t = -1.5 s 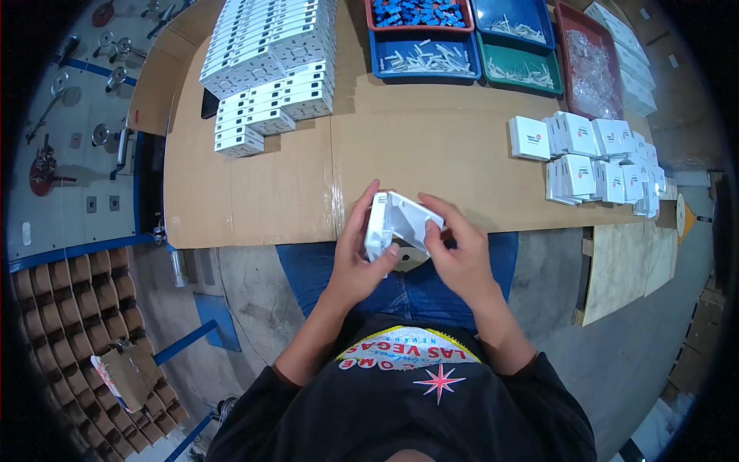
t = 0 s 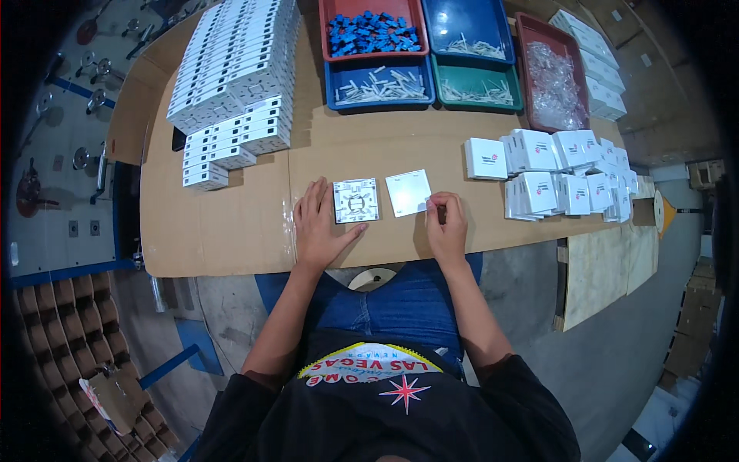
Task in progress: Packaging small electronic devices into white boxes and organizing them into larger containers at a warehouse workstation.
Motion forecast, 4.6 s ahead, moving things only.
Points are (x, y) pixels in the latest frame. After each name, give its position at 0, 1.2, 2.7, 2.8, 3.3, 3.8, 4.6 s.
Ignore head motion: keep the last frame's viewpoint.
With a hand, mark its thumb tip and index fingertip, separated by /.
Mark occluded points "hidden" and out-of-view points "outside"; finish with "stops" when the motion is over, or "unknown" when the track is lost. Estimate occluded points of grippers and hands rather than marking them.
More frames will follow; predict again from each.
small clear plastic bag: hidden hidden (535, 96) (495, 136) (402, 215) (385, 223) (383, 230)
left hand: (363, 228)/(329, 184) (350, 224)/(322, 184) (403, 191)/(403, 169) (441, 176)/(442, 157) (386, 192)/(404, 184) (385, 217)/(387, 209) (377, 231)/(373, 210)
right hand: (432, 203)/(435, 203) (567, 100)/(565, 95) (543, 109)/(543, 104) (508, 148)/(508, 139) (425, 214)/(420, 205) (404, 227)/(402, 208) (405, 236)/(410, 230)

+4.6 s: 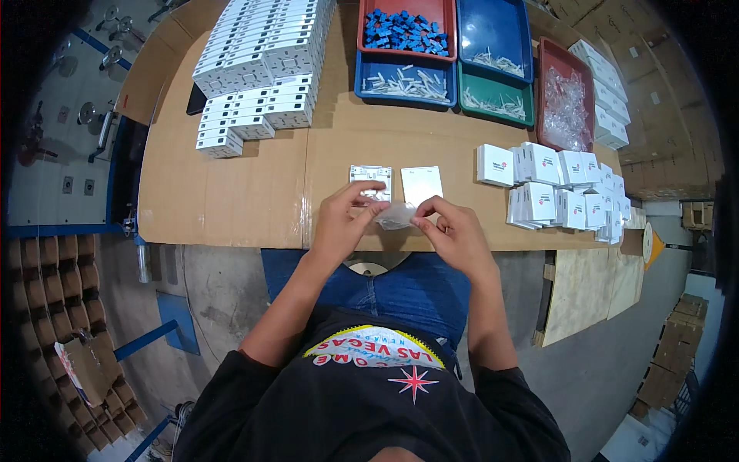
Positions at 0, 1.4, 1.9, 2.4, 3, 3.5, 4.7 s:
small clear plastic bag: (396, 216) (381, 222) (381, 223) (381, 220) (383, 214) stops
small translucent white tube: hidden hidden hidden hidden (490, 116) (398, 207) hidden
left hand: (390, 216)/(388, 196) (388, 230)/(384, 203) (387, 232)/(383, 207) (387, 230)/(383, 206) (392, 220)/(384, 188) (395, 223)/(390, 194) (389, 223)/(381, 195)
right hand: (417, 224)/(421, 219) (518, 103)/(515, 102) (505, 107)/(508, 106) (502, 110)/(505, 110) (497, 125)/(487, 115) (405, 213)/(405, 207) (484, 134)/(489, 134)

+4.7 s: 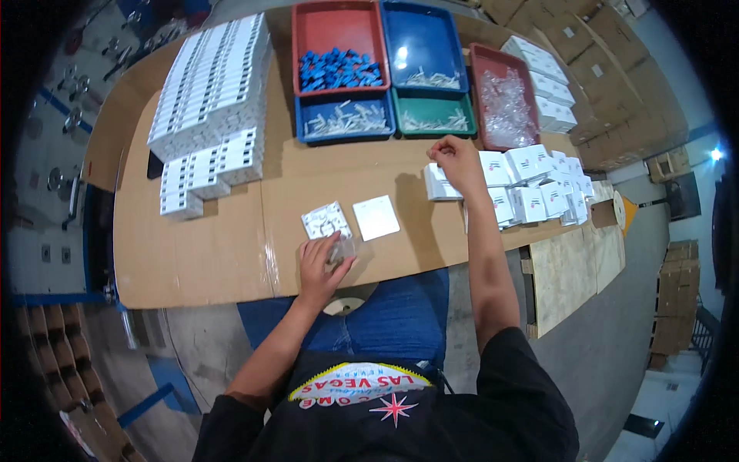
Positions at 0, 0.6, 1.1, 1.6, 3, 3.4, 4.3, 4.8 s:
right hand: (428, 153)/(432, 152) (445, 120)/(442, 119) (449, 112)/(448, 109) (437, 132)/(432, 132) (346, 234)/(344, 232) (370, 201)/(371, 204) (415, 85)/(415, 84) (407, 87)/(408, 85)

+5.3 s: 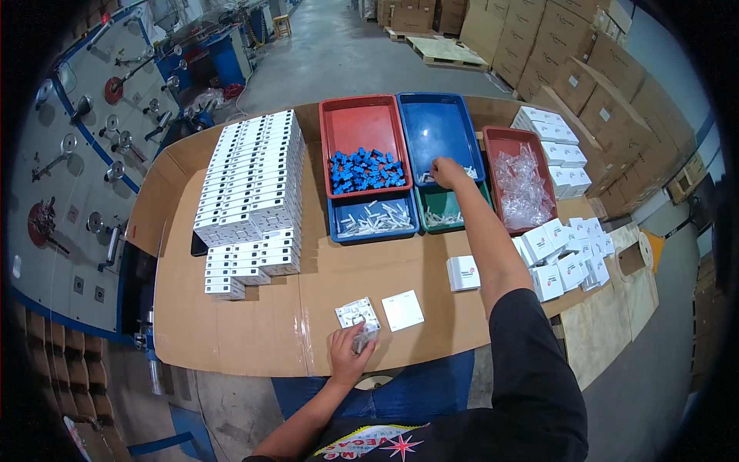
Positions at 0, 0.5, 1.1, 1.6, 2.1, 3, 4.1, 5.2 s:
thin white plastic stick: hidden (445, 166) (382, 322) hidden hidden hidden hidden hidden
left hand: (372, 342)/(362, 324) (376, 334)/(358, 312) (380, 336)/(365, 315) (382, 340)/(372, 319) (382, 344)/(376, 321) (375, 339)/(367, 314) (367, 350)/(362, 322) (375, 356)/(365, 336)
right hand: (434, 174)/(432, 173) (446, 169)/(446, 165) (387, 320)/(388, 316) (382, 331)/(380, 329) (381, 334)/(381, 329) (385, 335)/(378, 330) (364, 346)/(366, 341) (388, 220)/(388, 218)

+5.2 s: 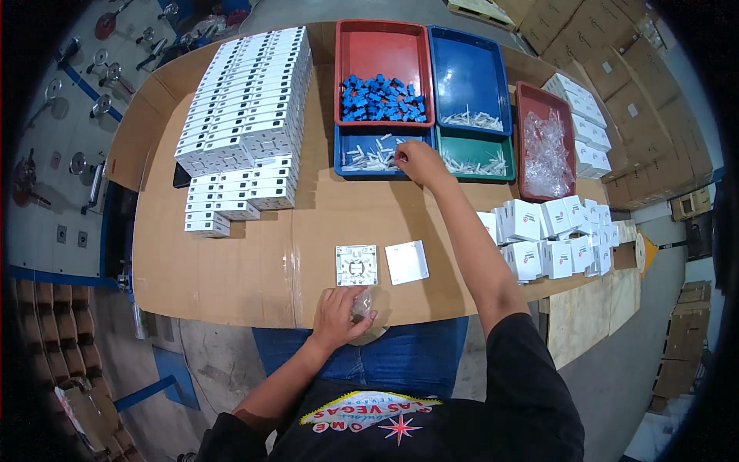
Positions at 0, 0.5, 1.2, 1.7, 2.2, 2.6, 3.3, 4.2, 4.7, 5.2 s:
right hand: (399, 160)/(400, 158) (394, 163)/(392, 160) (386, 281)/(386, 276) (362, 304)/(361, 299) (364, 300)/(367, 297) (366, 304)/(368, 299) (459, 163)/(459, 160) (471, 156)/(468, 157) (464, 161)/(458, 161) (465, 167)/(463, 165)

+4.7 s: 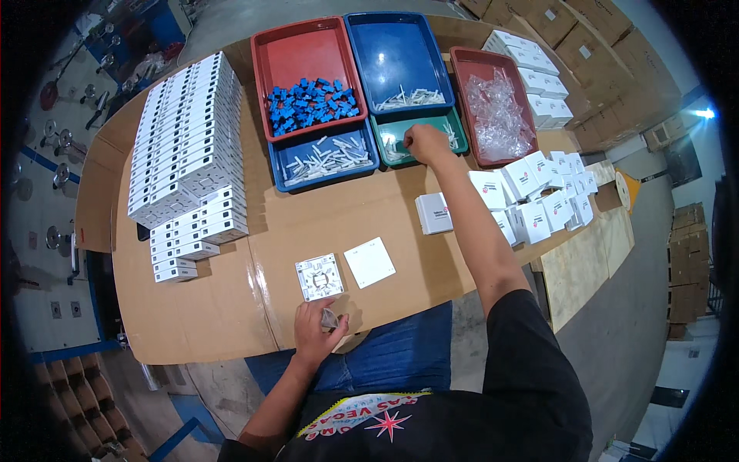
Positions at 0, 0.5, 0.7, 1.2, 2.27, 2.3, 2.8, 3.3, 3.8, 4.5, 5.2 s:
left hand: (344, 319)/(330, 300) (339, 314)/(321, 296) (339, 313)/(321, 295) (340, 309)/(322, 288) (341, 316)/(335, 301) (342, 315)/(335, 300) (341, 310)/(323, 288) (337, 307)/(324, 290) (335, 307)/(319, 292) (338, 313)/(320, 299) (338, 314)/(321, 302)
right hand: (412, 144)/(406, 145) (416, 149)/(413, 147) (414, 147)/(414, 147) (392, 185)/(393, 181) (341, 315)/(336, 310) (341, 314)/(337, 309) (339, 317)/(328, 309) (338, 308)/(333, 304) (349, 259)/(344, 249) (403, 94)/(398, 93) (399, 99)/(397, 93)

